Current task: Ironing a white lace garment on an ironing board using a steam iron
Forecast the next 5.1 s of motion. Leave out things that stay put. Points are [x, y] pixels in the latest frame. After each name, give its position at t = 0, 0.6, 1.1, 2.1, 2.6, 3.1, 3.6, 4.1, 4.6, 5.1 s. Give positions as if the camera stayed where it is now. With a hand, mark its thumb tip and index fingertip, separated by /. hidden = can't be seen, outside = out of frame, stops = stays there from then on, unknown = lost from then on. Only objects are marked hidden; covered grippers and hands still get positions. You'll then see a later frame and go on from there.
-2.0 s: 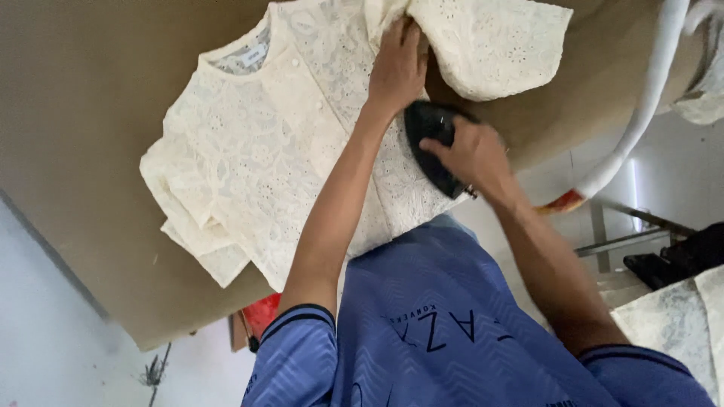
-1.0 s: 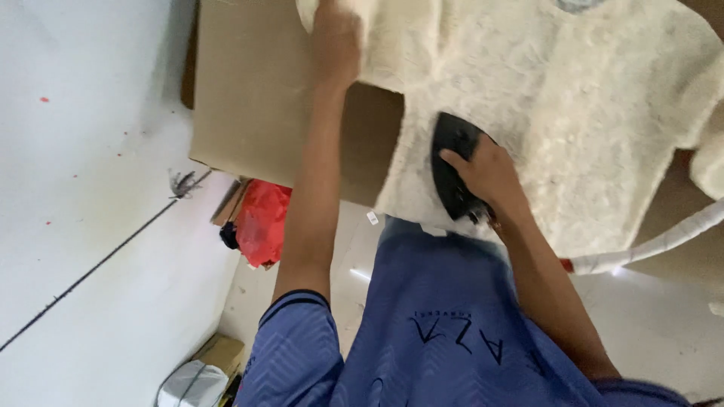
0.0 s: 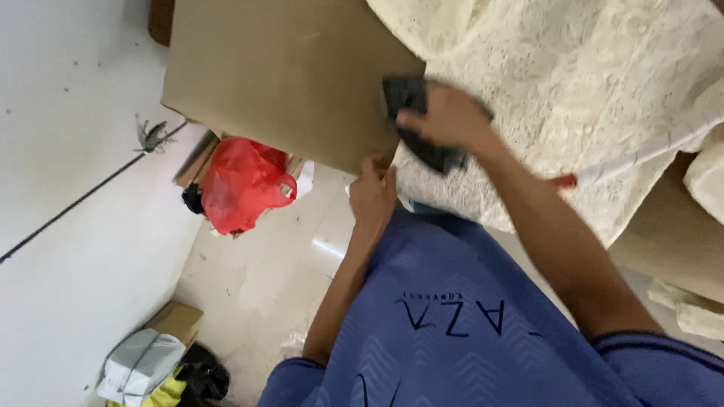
white lace garment: [554, 113] [542, 122] [542, 122] [542, 122] [561, 120] outside outside outside outside [623, 27]
black steam iron with hose: [432, 122] [559, 141] [555, 205] [671, 220] outside stops
left hand: [389, 166]/[377, 159] [531, 117]/[535, 105] [605, 101]/[631, 69] [515, 109]/[507, 92] [463, 40]/[440, 49] outside outside [699, 34]/[690, 10] [613, 144]/[606, 99] [610, 117]/[592, 114]
right hand: [400, 116]/[419, 101] [571, 114]/[578, 130] [554, 189]/[562, 197] [699, 201]/[707, 207] [693, 121]/[702, 143] outside outside outside outside [678, 204]/outside

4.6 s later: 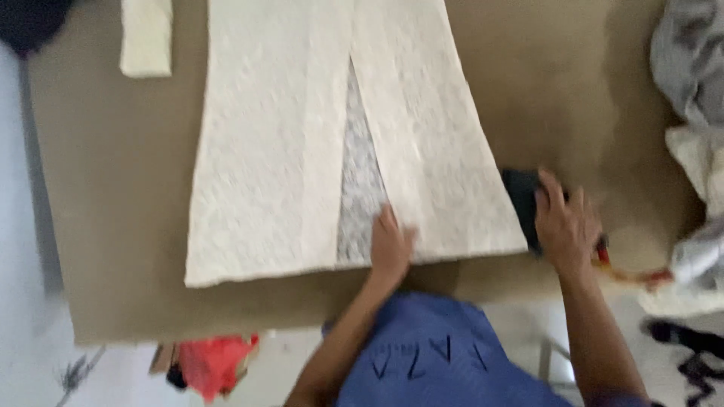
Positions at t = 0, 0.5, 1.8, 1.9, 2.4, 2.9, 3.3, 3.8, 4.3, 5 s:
white lace garment: [345, 130] [350, 168] [352, 172] [351, 169] [356, 168] [359, 160] [351, 155] [349, 153] [348, 138] [348, 138]
black steam iron with hose: [541, 208] [541, 208] [541, 208] [541, 208] [541, 208] [541, 208] [541, 208] [541, 208] [541, 208] [477, 80]
left hand: [413, 233]/[385, 206] [387, 223]/[380, 222] [490, 186]/[496, 182] [487, 187]/[491, 184] [486, 181]/[495, 186] [497, 175]/[502, 172] [448, 120]/[466, 129] [471, 121]/[472, 119] [478, 124]/[475, 97] [476, 137]/[476, 127]
right hand: [542, 190]/[545, 171] [489, 257]/[503, 222] [513, 248]/[511, 240] [512, 249]/[508, 241] [514, 251]/[511, 244] [501, 228]/[499, 229] [499, 232]/[493, 230] [496, 232]/[491, 230] [496, 232]/[490, 229] [478, 44]/[495, 27]

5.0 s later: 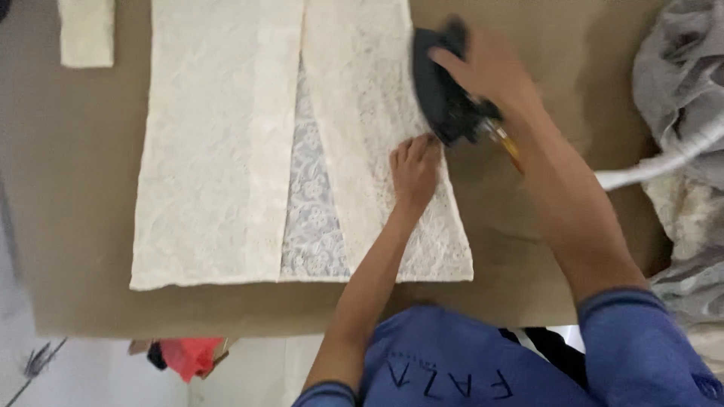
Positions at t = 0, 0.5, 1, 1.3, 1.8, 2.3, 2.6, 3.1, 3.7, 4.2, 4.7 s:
white lace garment: [294, 130] [294, 130] [294, 130] [294, 130] [294, 130] [311, 205] [301, 185] [290, 167] [300, 191] [305, 192] [306, 192]
black steam iron with hose: [450, 84] [454, 121] [458, 156] [464, 201] [470, 280] [411, 286] [414, 299] [339, 120] [341, 171] [366, 262] [374, 290]
left hand: [438, 150]/[439, 139] [457, 185]/[454, 168] [478, 252]/[478, 233] [445, 263]/[452, 246] [367, 262]/[348, 250] [352, 258]/[346, 262] [353, 231]/[341, 224] [354, 254]/[355, 255] [358, 267]/[359, 267] [343, 273]/[343, 276] [323, 264]/[323, 265]

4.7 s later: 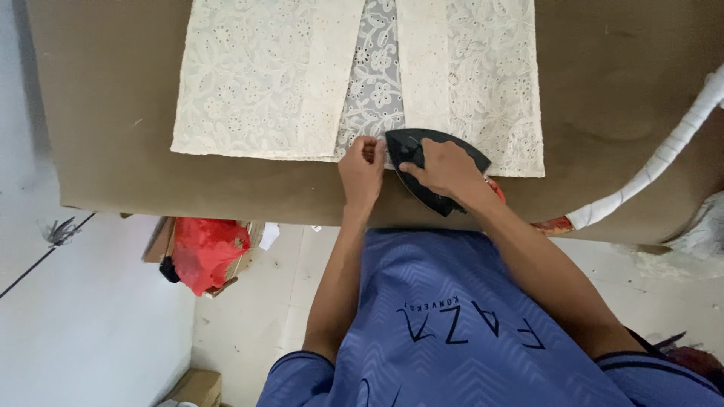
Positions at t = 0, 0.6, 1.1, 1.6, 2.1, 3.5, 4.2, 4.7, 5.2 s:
white lace garment: [360, 74] [362, 53] [374, 54] [388, 38] [388, 38] [388, 38] [388, 38] [395, 65] [390, 38]
black steam iron with hose: [434, 167] [430, 152] [400, 156] [384, 184] [351, 127] [329, 121] [244, 155] [237, 168] [219, 143]
left hand: [379, 140]/[378, 144] [372, 149]/[376, 142] [325, 138]/[324, 125] [334, 139]/[332, 131] [328, 155]/[331, 146] [299, 155]/[300, 151] [172, 136]/[171, 131] [191, 132]/[186, 130] [165, 46]/[174, 58]
right hand: [406, 164]/[426, 146] [407, 140]/[434, 136] [368, 145]/[391, 132] [346, 177]/[368, 164] [339, 104]/[368, 109] [310, 94]/[339, 94] [212, 168]/[232, 141] [199, 173]/[231, 156] [184, 137]/[228, 145]

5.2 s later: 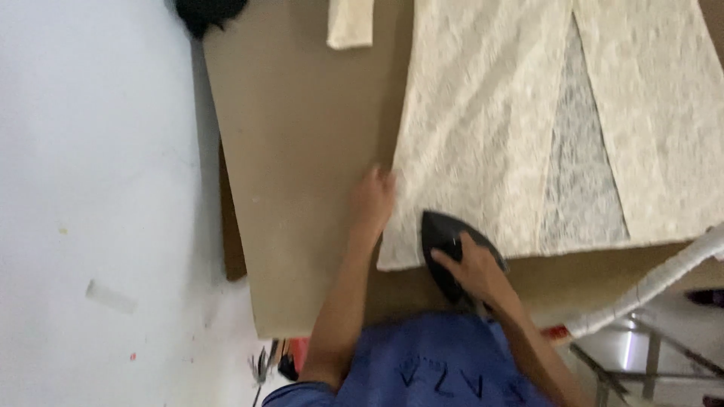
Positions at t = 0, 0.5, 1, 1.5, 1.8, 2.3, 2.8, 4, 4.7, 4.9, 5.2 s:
white lace garment: [560, 119] [557, 99] [544, 116] [551, 120] [552, 133] [541, 151] [538, 172] [547, 194] [562, 154] [541, 138] [541, 138]
black steam iron with hose: [458, 256] [453, 180] [438, 118] [424, 61] [416, 96] [406, 144] [392, 209] [439, 269] [548, 254] [579, 268] [677, 207]
left hand: [385, 175]/[385, 182] [409, 85]/[400, 84] [404, 95]/[402, 105] [404, 137]/[400, 146] [404, 161]/[406, 171] [397, 212]/[398, 218] [389, 258]/[390, 266] [365, 261]/[354, 258] [493, 229]/[490, 222] [510, 216]/[505, 208] [561, 219]/[560, 203]
right hand: [431, 258]/[454, 253] [445, 181]/[466, 174] unknown

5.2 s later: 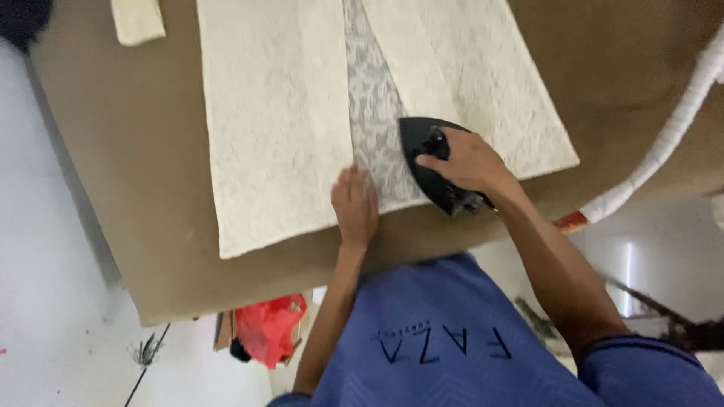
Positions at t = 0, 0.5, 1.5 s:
white lace garment: [373, 99] [373, 99] [378, 115]
black steam iron with hose: [443, 162] [485, 134] [597, 28]
left hand: [369, 186]/[364, 170] [348, 173]/[341, 159] [275, 205]/[265, 205]
right hand: [416, 163]/[435, 151] [463, 125]/[480, 126] [515, 146]/[530, 157]

